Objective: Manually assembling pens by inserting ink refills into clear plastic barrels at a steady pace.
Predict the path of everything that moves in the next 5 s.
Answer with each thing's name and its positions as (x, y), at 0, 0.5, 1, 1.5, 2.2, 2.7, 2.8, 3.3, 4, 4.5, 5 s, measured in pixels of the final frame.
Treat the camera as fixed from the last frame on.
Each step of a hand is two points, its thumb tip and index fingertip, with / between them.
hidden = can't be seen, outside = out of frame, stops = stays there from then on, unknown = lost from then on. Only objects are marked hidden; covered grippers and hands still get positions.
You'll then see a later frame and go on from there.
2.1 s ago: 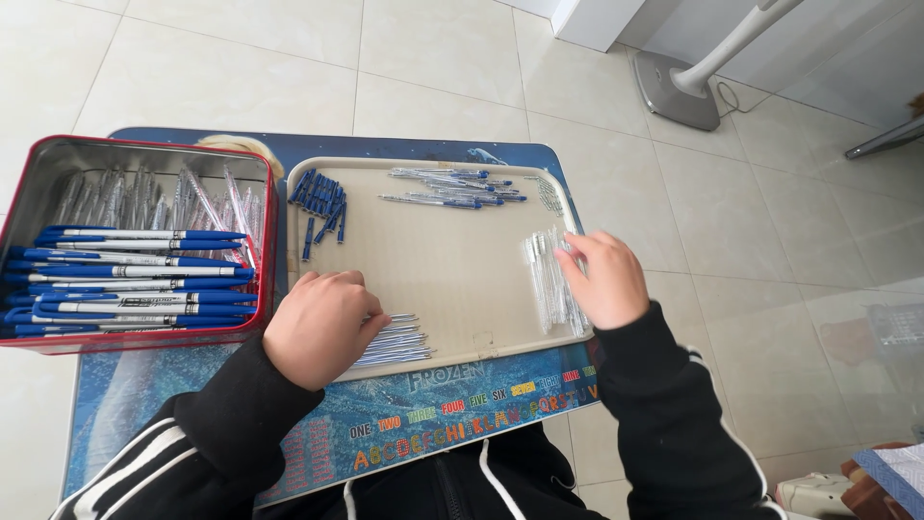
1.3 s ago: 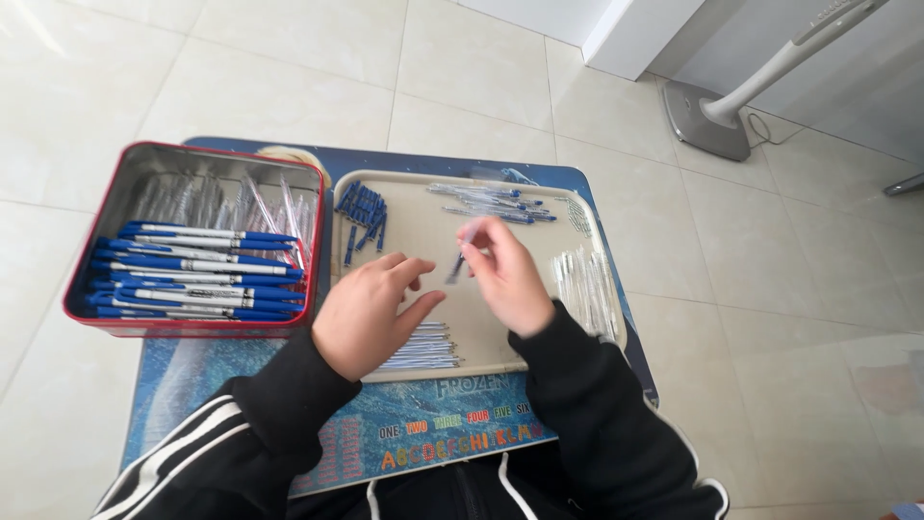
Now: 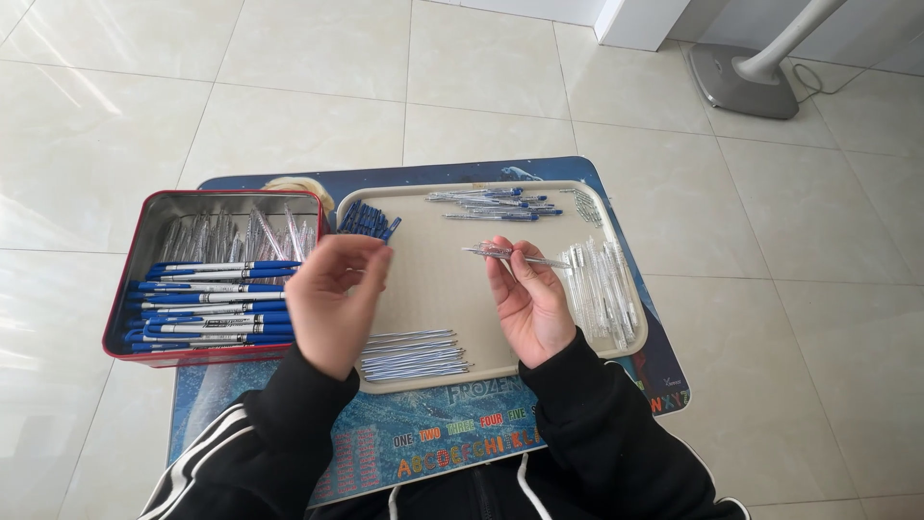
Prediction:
clear pen barrel: (517, 257) (515, 265) (497, 270) (487, 286) (618, 203) (575, 178) (612, 192) (614, 290) hidden hidden hidden
pen ink refill: (511, 256) (509, 265) (481, 280) (422, 298) (411, 336) hidden hidden hidden hidden hidden hidden
clear pen barrel: (491, 217) (491, 217) (491, 217) (491, 217) (491, 217) (491, 217) (491, 217) (491, 217) (480, 224) (477, 244) (487, 264)
blue pen cap: (518, 218) (518, 218) (518, 218) (518, 218) (518, 218) (518, 218) (518, 218) (518, 218) (479, 250) (442, 280) (451, 278)
pen ink refill: hidden hidden hidden hidden hidden hidden hidden hidden hidden (477, 244) (487, 264)
left hand: (386, 252)/(379, 244) (405, 278)/(400, 273) (439, 284)/(462, 291) (428, 299)/(440, 293) (416, 330)/(414, 332) (415, 331)/(414, 332) (416, 330)/(413, 330) (414, 329)/(413, 329) (415, 324)/(411, 327) (427, 300)/(424, 276) (427, 295)/(428, 282)
right hand: (519, 254)/(518, 250) (502, 261)/(504, 257) (471, 284)/(474, 267) (467, 283)/(467, 279) (595, 223)/(595, 214) (560, 191)/(582, 185) (610, 183)/(605, 195) (616, 285)/(632, 282) (500, 232)/(488, 224) (461, 259)/(462, 253) (478, 265)/(469, 266)

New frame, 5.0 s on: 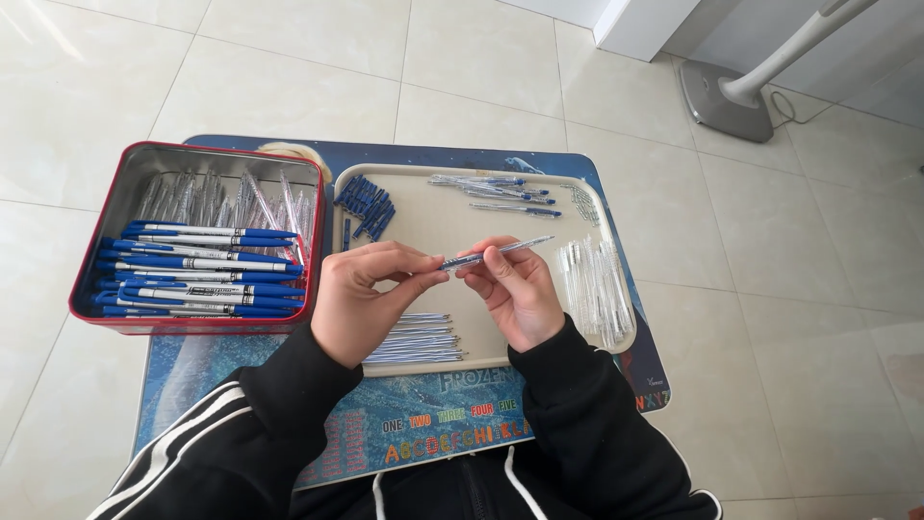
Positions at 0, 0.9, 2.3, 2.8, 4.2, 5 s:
clear pen barrel: (502, 250) (522, 241) (520, 256) (537, 230) (635, 265) hidden
blue pen cap: (462, 261) (406, 232) hidden hidden hidden hidden
pen ink refill: (502, 250) (514, 242) (447, 261) (410, 306) hidden hidden
blue pen cap: (541, 212) (541, 212) (541, 212) (541, 212) (541, 212) (499, 231)
left hand: (441, 276)/(444, 262) (396, 270)/(409, 257) (423, 268)/(438, 260) (391, 305)/(394, 299) (422, 304)/(416, 307) (421, 303)/(413, 307)
right hand: (490, 250)/(479, 251) (525, 234)/(514, 234) (492, 246)/(487, 247) (515, 246)/(507, 237) (640, 283)/(643, 273) (514, 225)/(509, 210)

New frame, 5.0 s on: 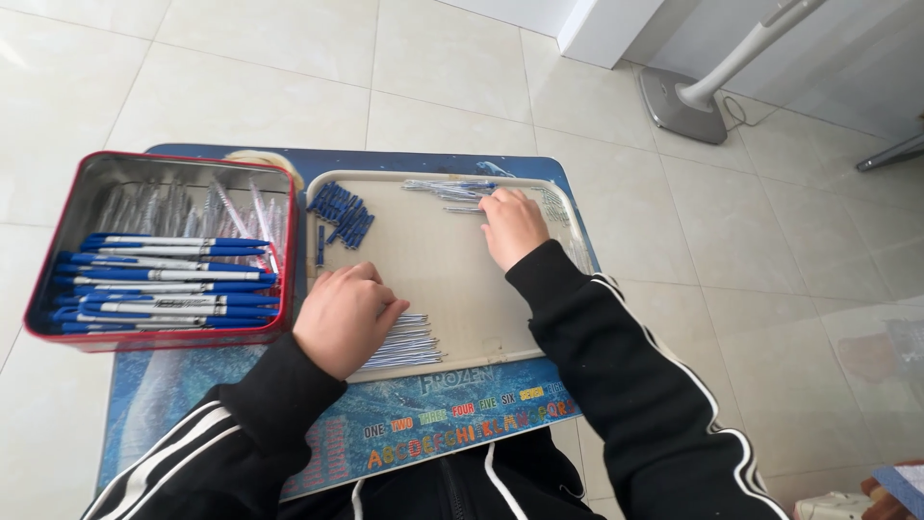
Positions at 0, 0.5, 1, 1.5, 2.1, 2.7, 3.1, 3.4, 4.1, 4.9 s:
clear pen barrel: (482, 211) (475, 229) (482, 242) (498, 233) (508, 238) (511, 244) (589, 242) (495, 245) (581, 200) (604, 265)
blue pen cap: (472, 231) (443, 244) (442, 258) (416, 232) (373, 234) stops
pen ink refill: hidden (478, 229) (480, 244) (484, 235) (498, 240) (469, 260) (428, 265) (422, 266) (390, 303) (392, 302)
left hand: (399, 303)/(392, 308) (420, 281)/(419, 256) (417, 273)/(423, 261) (395, 242)/(396, 235) (380, 271)/(386, 260) (436, 283)/(442, 251) (408, 278)/(421, 268) (402, 272)/(414, 266) (405, 309)/(394, 305) (400, 309)/(392, 309)
right hand: (488, 226)/(482, 212) (478, 229)/(474, 223) (482, 243)/(471, 238) (510, 232)/(499, 230) (516, 235)/(503, 232) (492, 247)/(485, 242) (583, 238)/(574, 234) (459, 255)/(452, 257) (559, 214)/(559, 205) (610, 277)/(611, 268)

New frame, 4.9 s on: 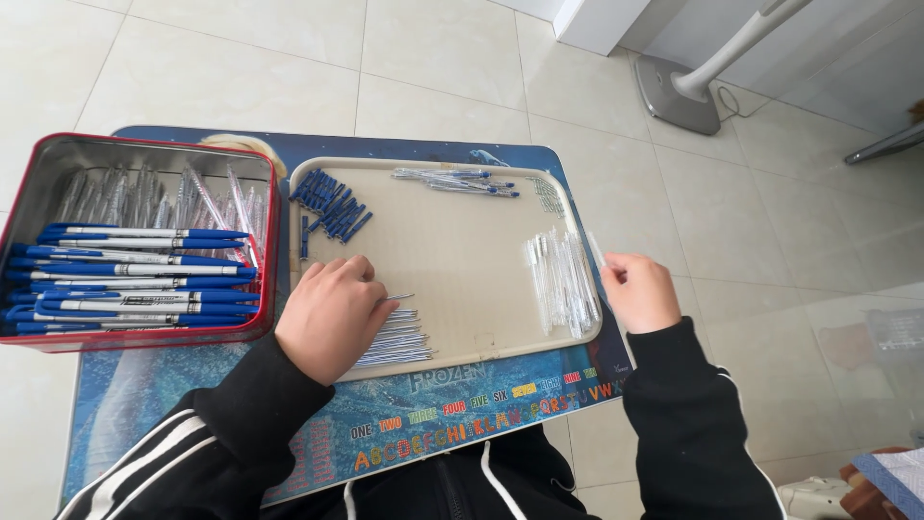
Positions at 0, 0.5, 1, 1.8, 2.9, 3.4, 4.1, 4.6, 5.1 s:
clear pen barrel: hidden hidden hidden (491, 199) (500, 247) (501, 247) (517, 252) (521, 260) (472, 242)
blue pen cap: hidden hidden hidden (465, 223) (392, 232) (370, 241) stops
pen ink refill: hidden hidden hidden (491, 199) (458, 243) (460, 248) (476, 265) (418, 268) (380, 286)
left hand: (388, 306)/(380, 305) (387, 303)/(380, 303) (386, 306)/(379, 303) (407, 283)/(405, 260) (362, 228)/(367, 224) (357, 275)/(365, 268) (418, 287)/(433, 276) (396, 275)/(407, 273) (361, 288)/(369, 283)
right hand: (606, 271)/(607, 261) (595, 270)/(590, 261) (586, 243)/(589, 228) (457, 231)/(457, 219) (491, 238)/(477, 237) (496, 240)/(482, 237) (492, 250)/(471, 255) (499, 244)/(491, 246) (465, 254)/(457, 263)

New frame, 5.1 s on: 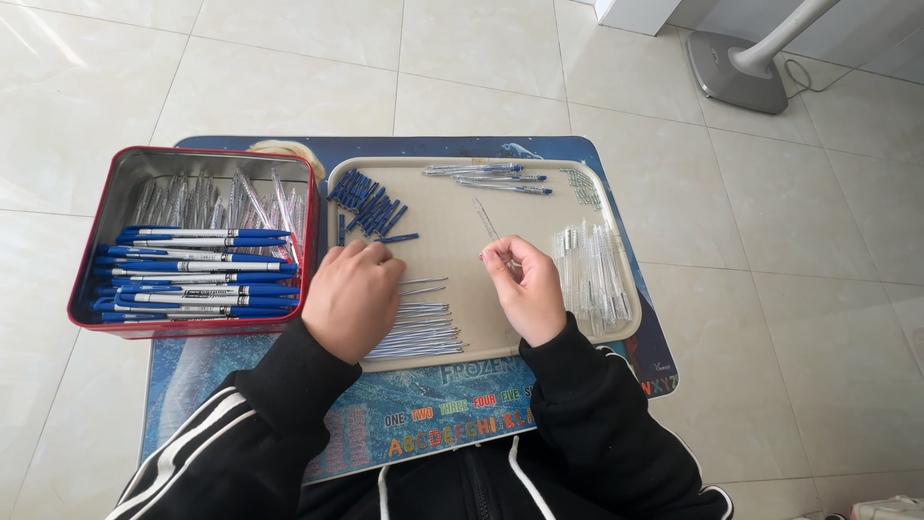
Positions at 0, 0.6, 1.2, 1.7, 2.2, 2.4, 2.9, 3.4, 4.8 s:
clear pen barrel: (495, 237) (630, 182) (575, 154) (582, 266) (527, 266) stops
clear pen barrel: (505, 186) (505, 186) (505, 186) (505, 186) (505, 186) (487, 195) (534, 217) (511, 257) (544, 238)
blue pen cap: (533, 191) (533, 191) (533, 191) (533, 191) (516, 208) (508, 217) (483, 244) (461, 264) (396, 221)
pen ink refill: hidden hidden hidden hidden hidden hidden (535, 216) (511, 256) (507, 240)
left hand: (389, 283)/(398, 278) (398, 297)/(403, 300) (398, 299)/(400, 299) (399, 298)/(400, 299) (396, 298)/(400, 298) (396, 297)/(401, 295) (429, 280)/(435, 256) (434, 272)/(442, 262) (417, 259)/(413, 241)
right hand: (488, 249)/(480, 258) (604, 200)/(611, 189) (577, 151)/(580, 169) (593, 285)/(600, 274) (525, 203)/(521, 193) (520, 206)/(516, 202) (509, 231)/(503, 224) (494, 262)/(485, 252) (540, 239)/(534, 231)

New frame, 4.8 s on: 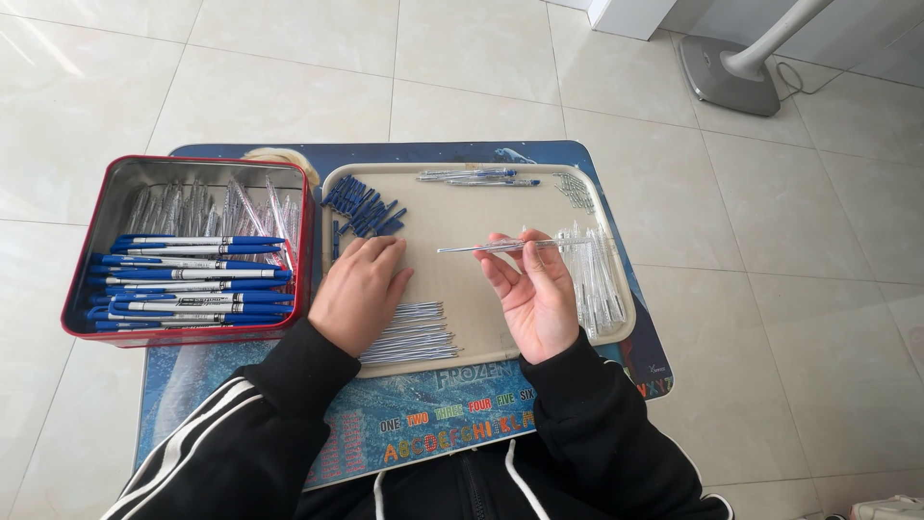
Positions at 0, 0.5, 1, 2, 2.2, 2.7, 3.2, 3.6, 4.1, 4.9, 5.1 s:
clear pen barrel: (534, 244) (538, 260) (601, 264) (624, 223) (617, 180) (555, 156) (548, 247) (531, 277) hidden hidden hidden
pen ink refill: (498, 247) (477, 270) (451, 284) (400, 309) hidden hidden hidden hidden hidden hidden hidden
clear pen with blue cap: hidden hidden hidden (489, 185) (489, 185) (489, 185) (489, 185) (489, 185) (485, 203) (502, 265) (503, 268)
left hand: (409, 267)/(405, 248) (435, 290)/(452, 270) (430, 296)/(444, 290) (383, 311)/(390, 312) (383, 313)/(389, 316) (381, 315)/(387, 316) (380, 311)/(386, 312) (379, 311)/(385, 312) (380, 314)/(386, 310) (428, 298)/(438, 283) (426, 291)/(435, 277)
right hand: (530, 245)/(525, 238) (507, 265)/(502, 263) (575, 266)/(559, 254) (576, 238)/(579, 234) (589, 196)/(592, 190) (553, 182)/(556, 177) (556, 270)/(558, 248) (540, 264)/(555, 247) (523, 203)/(514, 196) (490, 274)/(500, 261) (482, 277)/(490, 263)

